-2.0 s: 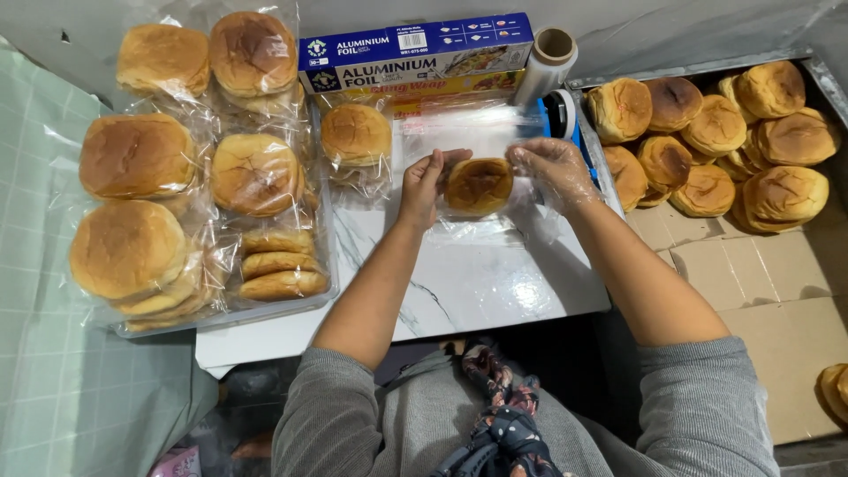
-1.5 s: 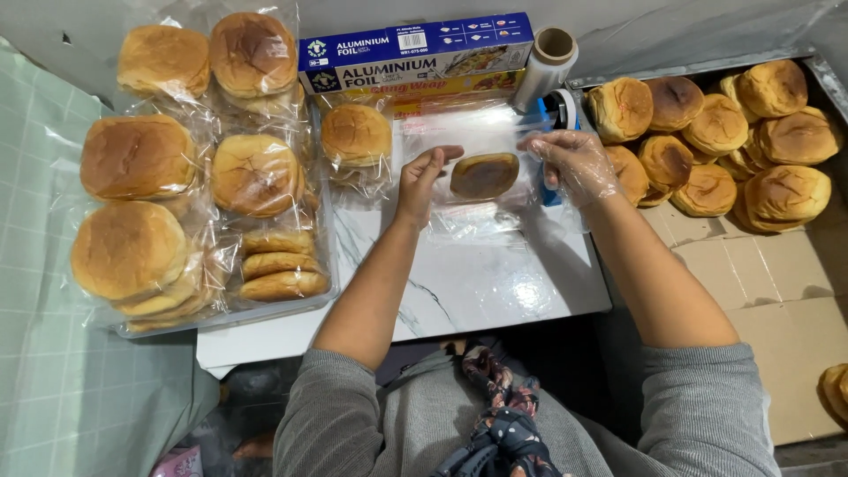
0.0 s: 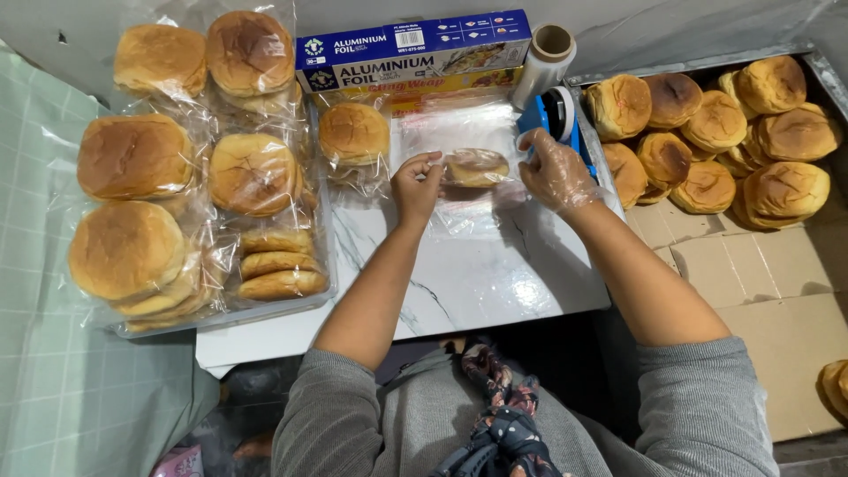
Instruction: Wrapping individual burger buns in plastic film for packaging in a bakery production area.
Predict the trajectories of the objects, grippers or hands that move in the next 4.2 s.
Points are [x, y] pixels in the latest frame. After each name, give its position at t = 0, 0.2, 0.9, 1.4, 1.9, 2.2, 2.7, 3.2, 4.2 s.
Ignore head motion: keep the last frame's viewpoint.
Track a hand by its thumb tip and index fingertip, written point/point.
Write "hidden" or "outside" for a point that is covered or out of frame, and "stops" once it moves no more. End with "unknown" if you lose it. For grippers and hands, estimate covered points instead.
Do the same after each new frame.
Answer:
dark-topped bun in clear bag: [476, 168] [475, 166] [470, 162] [492, 146] [473, 173] [484, 192] [489, 207] [490, 207] [477, 188]
left hand: [438, 171]/[440, 183] [440, 173]/[441, 185] [442, 165]/[440, 182] [475, 173]/[440, 133] [478, 175]/[472, 162] [488, 199]/[483, 181] [491, 220]/[494, 184] [492, 222]/[496, 176] [477, 197]/[466, 152]
right hand: [526, 167]/[525, 150] [519, 175]/[521, 170] [495, 184]/[481, 163] [501, 160]/[502, 144] [483, 183]/[482, 170] [507, 154]/[515, 142] [499, 176]/[504, 167] [508, 170]/[510, 165] [556, 120]/[553, 112]

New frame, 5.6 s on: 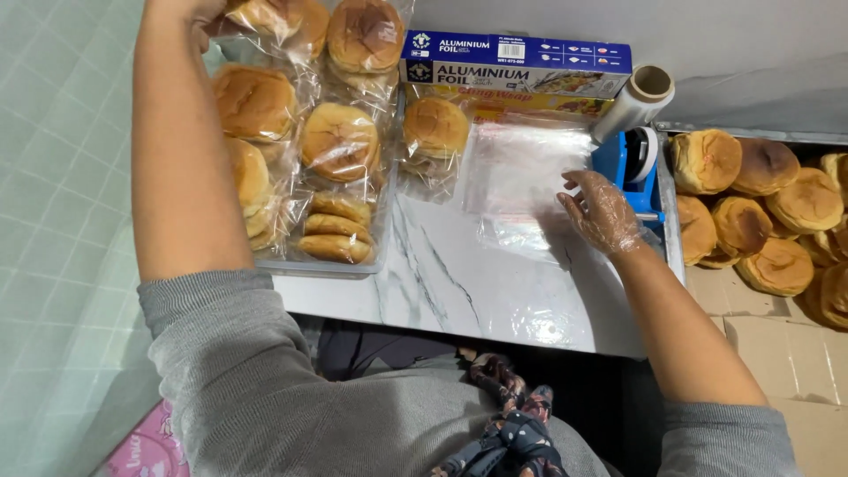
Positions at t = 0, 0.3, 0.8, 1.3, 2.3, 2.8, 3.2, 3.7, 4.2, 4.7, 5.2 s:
dark-topped bun in clear bag: [265, 16] [295, 15] stops
clear plastic bag: [527, 170] [527, 170] [527, 170] [527, 170] [527, 170] [541, 174] [563, 145] [551, 176] [546, 174] [527, 165] [536, 176]
left hand: outside [281, 10]/outside outside unknown
right hand: [562, 197]/[567, 177] [561, 196]/[564, 177] [560, 198]/[562, 179] [549, 214]/[555, 190] [549, 215]/[549, 209] [578, 184]/[576, 182] [616, 165]/[607, 168] [615, 171]/[601, 177] [607, 175]/[637, 150] [588, 205]/[579, 192] [609, 170]/[597, 159]

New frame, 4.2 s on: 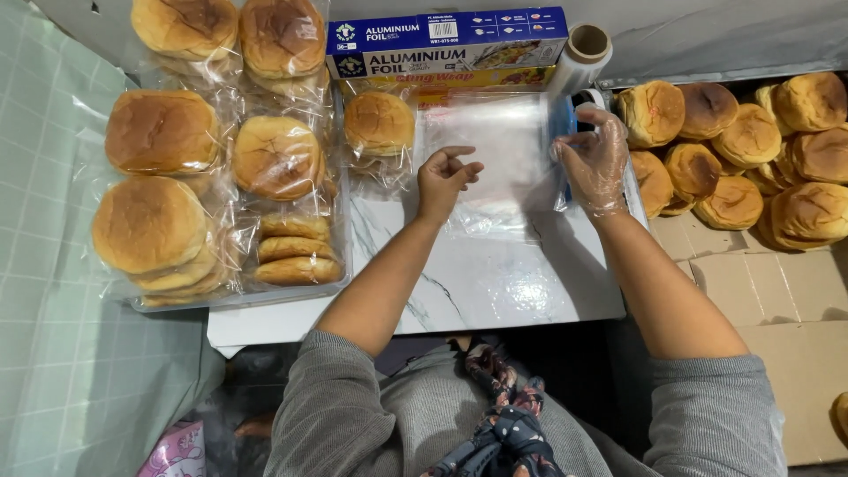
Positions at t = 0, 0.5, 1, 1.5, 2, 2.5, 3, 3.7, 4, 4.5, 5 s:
clear plastic bag: [497, 154] [476, 147] [487, 159] [502, 171] [507, 178] [508, 182] [515, 179] [517, 182] [529, 182] [533, 200] [549, 190]
left hand: [477, 162]/[472, 151] [423, 161]/[439, 145] [437, 150]/[453, 143] [492, 165]/[486, 161] [486, 163]/[475, 176] [488, 166]/[477, 164] [486, 166]/[478, 154] [479, 162]/[462, 173] [480, 161]/[464, 166] [505, 206]/[505, 172] [509, 206]/[507, 170]
right hand: [558, 142]/[583, 112] [546, 174]/[535, 162] [559, 137]/[546, 127] [532, 159]/[541, 154] [532, 160]/[532, 153] [539, 157]/[526, 155] [553, 147]/[543, 151] [544, 157]/[547, 160] [571, 150]/[534, 140] [532, 182]/[498, 156] [541, 162]/[513, 136]

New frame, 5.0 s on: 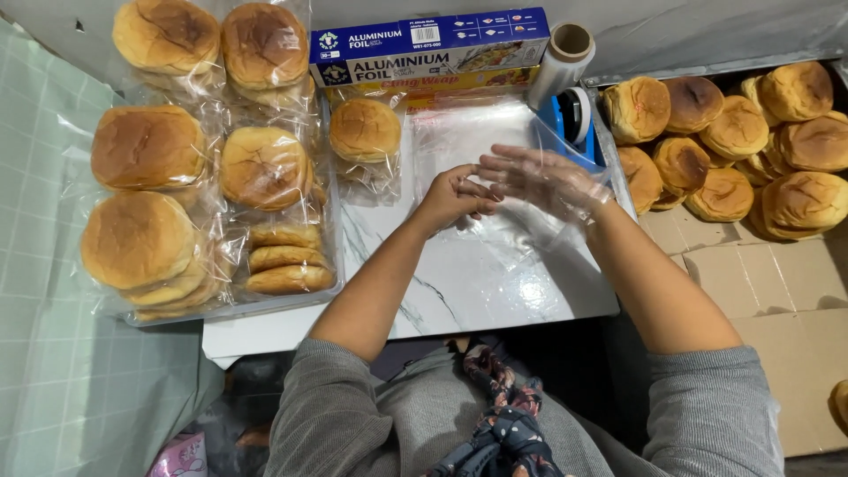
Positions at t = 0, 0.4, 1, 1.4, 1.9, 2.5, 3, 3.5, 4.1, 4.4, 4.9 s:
clear plastic bag: [533, 192] [533, 179] [522, 213] [520, 200] [525, 208] [529, 188] [523, 198] [670, 160] [771, 244] [768, 237] [763, 223]
left hand: [496, 209]/[494, 172] [468, 160]/[467, 131] [469, 161]/[484, 160] [457, 159]/[480, 143] [472, 167]/[502, 168] [463, 159]/[470, 136] [459, 160]/[472, 141] [438, 154]/[451, 138] [427, 150]/[443, 136] stops
right hand: [525, 164]/[497, 139] [531, 116]/[522, 108] [494, 186]/[475, 179] [506, 164]/[473, 149] [521, 144]/[466, 176] [533, 158]/[494, 131] [516, 160]/[477, 148] [637, 132]/[612, 114] [748, 228]/[738, 216] [741, 197]/[731, 204] [735, 190]/[736, 193]

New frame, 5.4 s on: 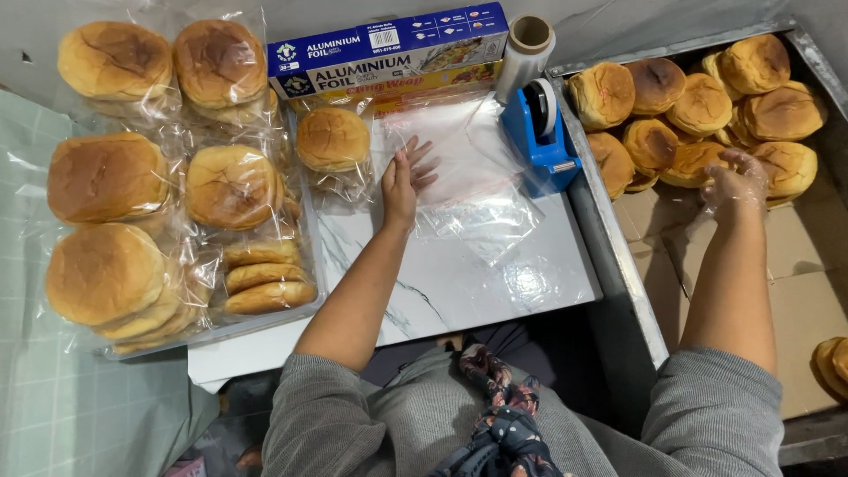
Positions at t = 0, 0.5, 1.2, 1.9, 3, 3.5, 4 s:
clear plastic bag: [731, 189] [748, 186] [762, 162] [528, 163] [484, 167] [477, 154] [448, 135]
golden burger bun: [693, 164] [715, 165] [719, 142] [466, 165] [439, 167] [429, 158] [424, 150]
left hand: [400, 152]/[413, 137] [399, 153]/[414, 137] [397, 154]/[411, 138] [399, 150]/[419, 139] [454, 183]/[437, 151] [440, 168]/[426, 148] [426, 162]/[420, 142]
right hand: [708, 170]/[718, 155] [717, 158]/[717, 156] [735, 139]/[775, 122] [501, 152]/[499, 115] [467, 168]/[470, 145] [531, 110]/[499, 136] [518, 145]/[493, 104]

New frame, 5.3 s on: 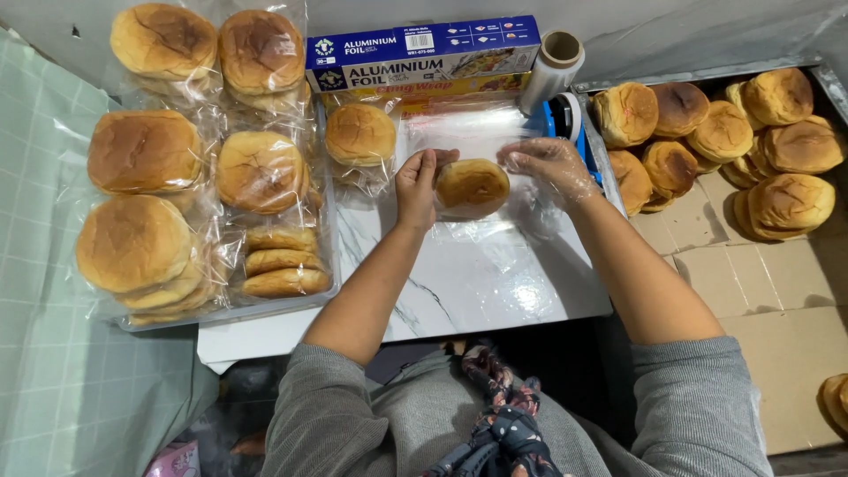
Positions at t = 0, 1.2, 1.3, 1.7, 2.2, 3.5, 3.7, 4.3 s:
clear plastic bag: [474, 179] [473, 155] [474, 154] [479, 159] [480, 170] [472, 162] [472, 160] [481, 159]
golden burger bun: [472, 188] [471, 157] [471, 159] [476, 166] [476, 173] [472, 159] [472, 157] [481, 155]
left hand: [428, 149]/[446, 151] [453, 157]/[444, 152] [445, 152]/[442, 157] [441, 152]/[443, 161] [440, 167]/[445, 157] [439, 168]/[450, 156] [447, 169]/[456, 155] [462, 169]/[440, 133]
right hand: [504, 159]/[503, 147] [516, 139]/[513, 145] [510, 142]/[507, 144] [518, 143]/[517, 147] [529, 155]/[531, 139] [484, 193]/[476, 176] [485, 182]/[479, 165] [493, 169]/[495, 158]

